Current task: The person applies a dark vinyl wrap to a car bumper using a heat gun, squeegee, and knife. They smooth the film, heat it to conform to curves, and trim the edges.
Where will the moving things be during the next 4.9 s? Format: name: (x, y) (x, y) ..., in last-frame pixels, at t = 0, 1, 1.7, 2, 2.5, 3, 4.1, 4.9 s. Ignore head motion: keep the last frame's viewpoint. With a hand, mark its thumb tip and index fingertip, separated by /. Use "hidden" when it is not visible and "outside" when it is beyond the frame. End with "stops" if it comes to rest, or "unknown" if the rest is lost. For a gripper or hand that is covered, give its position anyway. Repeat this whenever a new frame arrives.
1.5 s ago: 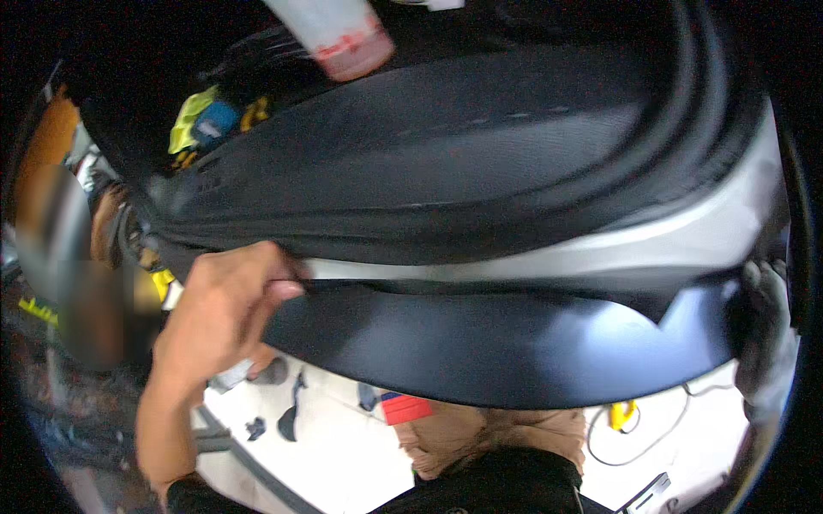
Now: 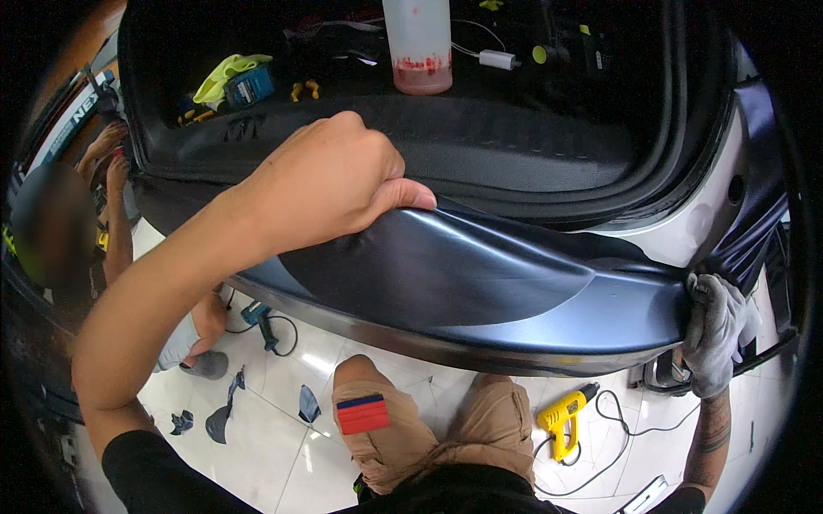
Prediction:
dark blue vinyl wrap film: (476, 293) (518, 295) (454, 319) (451, 314) (540, 312) (717, 204) (629, 318) (615, 317)
red squeegee with blue felt edge: (363, 414) (409, 417) (324, 286) (225, 321) (529, 388) hidden (434, 416) (434, 416)
left hand: (422, 191)/(363, 185) (407, 430)/(420, 401) (285, 315)/(309, 280) (220, 341)/(227, 310) (509, 429)/(518, 397) (413, 364)/(409, 344) (594, 262)/(600, 250) (607, 261)/(603, 241)
right hand: (704, 303)/(705, 279) (688, 313)/(695, 278) (704, 319)/(707, 289) (699, 318)/(704, 288) (685, 316)/(690, 278) (637, 305)/(650, 288) (671, 316)/(686, 286) (680, 323)/(688, 289)

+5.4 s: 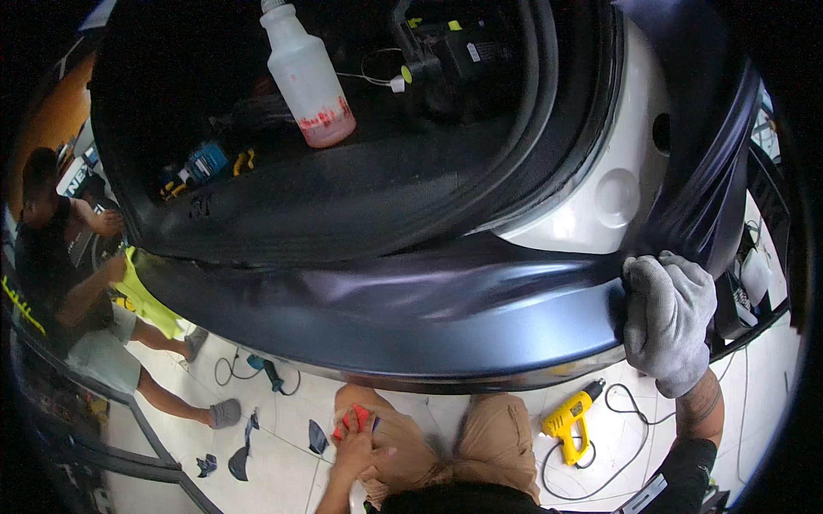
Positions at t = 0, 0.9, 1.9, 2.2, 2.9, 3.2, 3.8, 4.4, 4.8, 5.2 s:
dark blue vinyl wrap film: (444, 321) (499, 318) (451, 328) (446, 330) (441, 344) (467, 338) (491, 331) (455, 332) (427, 338) (447, 343)
red squeegee with blue felt edge: (356, 425) (363, 433) (254, 315) (289, 429) (354, 435) (354, 435) (354, 435) (354, 435) (354, 435) (291, 417)
left hand: (380, 439)/(367, 416) (396, 447)/(368, 393) (255, 339)/(247, 328) (299, 438)/(294, 428) (369, 310)/(394, 251) (397, 307)/(422, 259) (353, 301)/(366, 284) (357, 278)/(362, 266) (319, 431)/(314, 409) (300, 434)/(290, 410)
right hand: (639, 311)/(637, 266) (621, 313)/(636, 281) (634, 315)/(633, 260) (641, 316)/(639, 263) (653, 307)/(650, 269) (653, 308)/(642, 270) (648, 314)/(643, 271) (649, 307)/(640, 270) (651, 307)/(643, 270) (649, 314)/(642, 276)

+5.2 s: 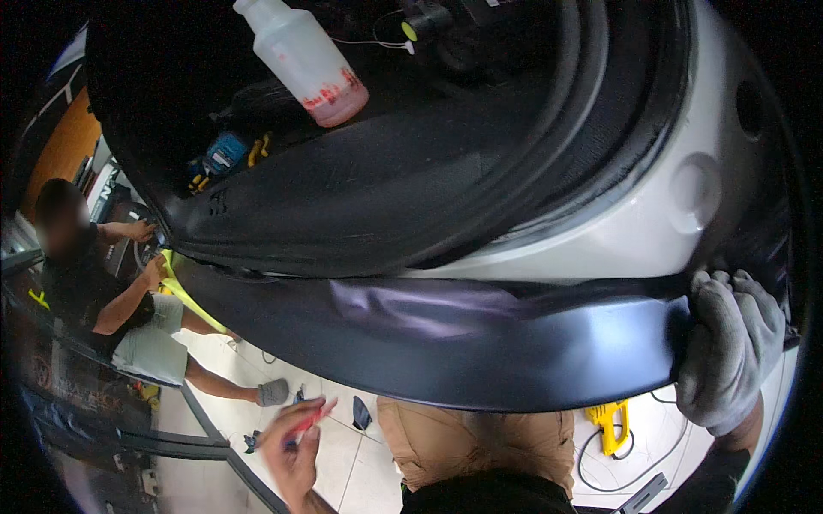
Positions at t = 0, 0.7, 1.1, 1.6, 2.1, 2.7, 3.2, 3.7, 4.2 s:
dark blue vinyl wrap film: (476, 347) (482, 334) (467, 316) (476, 344) (448, 332) (460, 332) (435, 330) (440, 333) (442, 330)
red squeegee with blue felt edge: (312, 416) (332, 478) (532, 399) (314, 330) (562, 365) (347, 360) (257, 309) (252, 324) (257, 327)
left hand: (324, 430)/(315, 406) (264, 465)/(320, 429) (509, 428)/(535, 378) (298, 348)/(301, 334) (591, 390)/(602, 350) (348, 370)/(357, 339) (250, 320)/(263, 295) (249, 334)/(259, 312) (253, 331)/(262, 314)
right hand: (706, 331)/(706, 287) (687, 345)/(699, 280) (684, 342)/(698, 271) (699, 341)/(707, 281) (694, 331)/(703, 266) (702, 318)/(706, 269) (721, 315)/(725, 271) (730, 317)/(736, 273) (735, 312)/(738, 269)

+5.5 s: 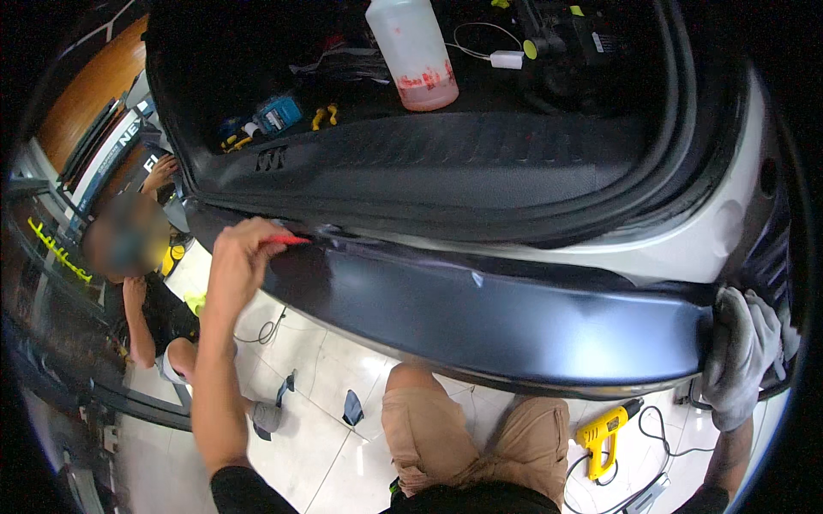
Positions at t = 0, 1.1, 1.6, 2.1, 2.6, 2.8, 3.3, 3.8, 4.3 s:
dark blue vinyl wrap film: (482, 321) (513, 316) (553, 324) (628, 304) (572, 325) (537, 323) (562, 320) (596, 348) (560, 331)
red squeegee with blue felt edge: (285, 240) (358, 281) (474, 293) (644, 366) (417, 411) (406, 407) (663, 346) (674, 358) (678, 331)
left hand: (278, 244)/(289, 234) (320, 284)/(342, 262) (442, 296)/(466, 273) (613, 354)/(623, 329) (429, 416)/(426, 389) (414, 404)/(406, 386) (656, 379)/(683, 348) (672, 365)/(689, 338) (664, 346)/(683, 315)
right hand: (730, 332)/(736, 294) (727, 334)/(734, 292) (716, 339)/(726, 295) (700, 336)/(719, 290) (695, 331)/(715, 288) (715, 337)/(729, 301) (698, 339)/(721, 291) (697, 333)/(729, 252) (706, 327)/(733, 237)

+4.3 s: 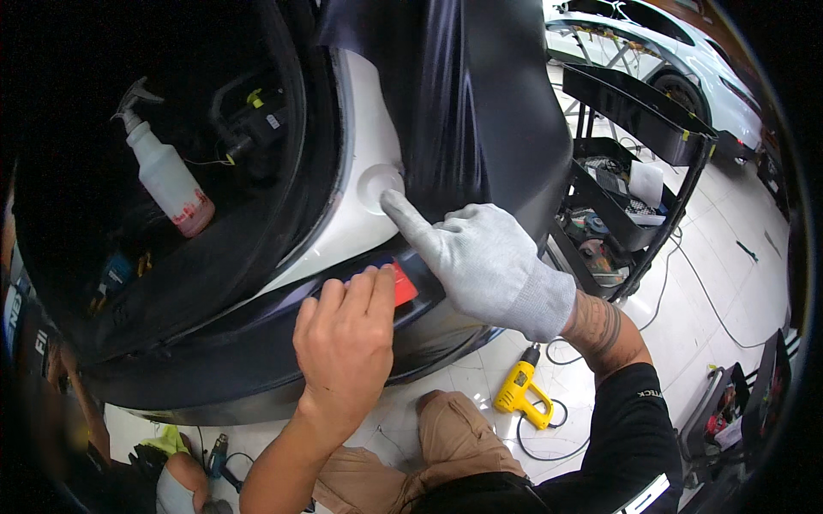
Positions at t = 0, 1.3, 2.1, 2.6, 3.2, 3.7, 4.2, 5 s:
dark blue vinyl wrap film: (283, 341) (315, 335) (311, 350) (296, 336) (292, 340) (281, 349) (278, 355) (263, 357)
red squeegee with blue felt edge: (390, 288) (261, 353) (285, 342) (230, 392) (215, 383) (192, 378) (165, 376) (338, 466)
left hand: (384, 305)/(387, 274) (226, 373)/(231, 342) (282, 364)/(283, 325) (221, 403)/(221, 370) (202, 392)/(205, 356) (179, 392)/(181, 363) (156, 395)/(157, 366) (329, 463)/(315, 451)
right hand: (444, 264)/(402, 187) (473, 256)/(417, 194) (469, 242)/(428, 190) (469, 256)/(420, 188) (475, 252)/(425, 195) (460, 243)/(419, 197) (462, 234)/(429, 192) (487, 238)/(467, 186)

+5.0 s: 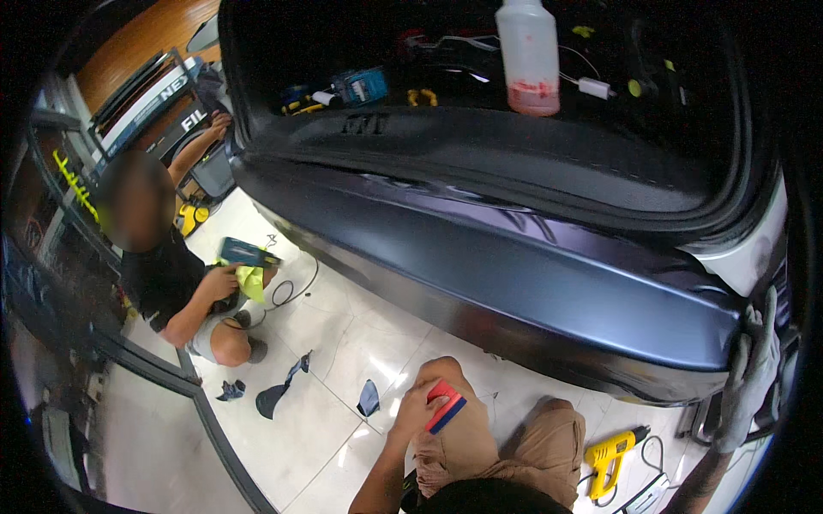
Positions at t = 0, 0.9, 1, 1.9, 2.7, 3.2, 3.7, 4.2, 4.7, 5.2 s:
dark blue vinyl wrap film: (502, 276) (456, 234) (457, 230) (507, 234) hidden hidden (492, 239) (501, 249) (604, 316) (480, 241)
red squeegee with blue felt edge: (442, 406) (411, 391) stops
slim silver utility knife: (647, 495) (634, 445) (541, 431) (449, 164) (454, 170) (449, 169) (451, 168) (452, 168) (346, 187) (434, 168)
left hand: (444, 401)/(440, 381) outside/(356, 505) (351, 491)/(349, 483) (374, 203)/(375, 206) (378, 208)/(380, 209) (375, 208)/(382, 201) (379, 208)/(382, 207) (380, 210)/(388, 200) (336, 204)/(353, 187) (374, 207)/(378, 211)
right hand: (752, 336)/(770, 292) (751, 321)/(774, 287) (756, 316)/(776, 279) (769, 324)/(785, 294) unknown

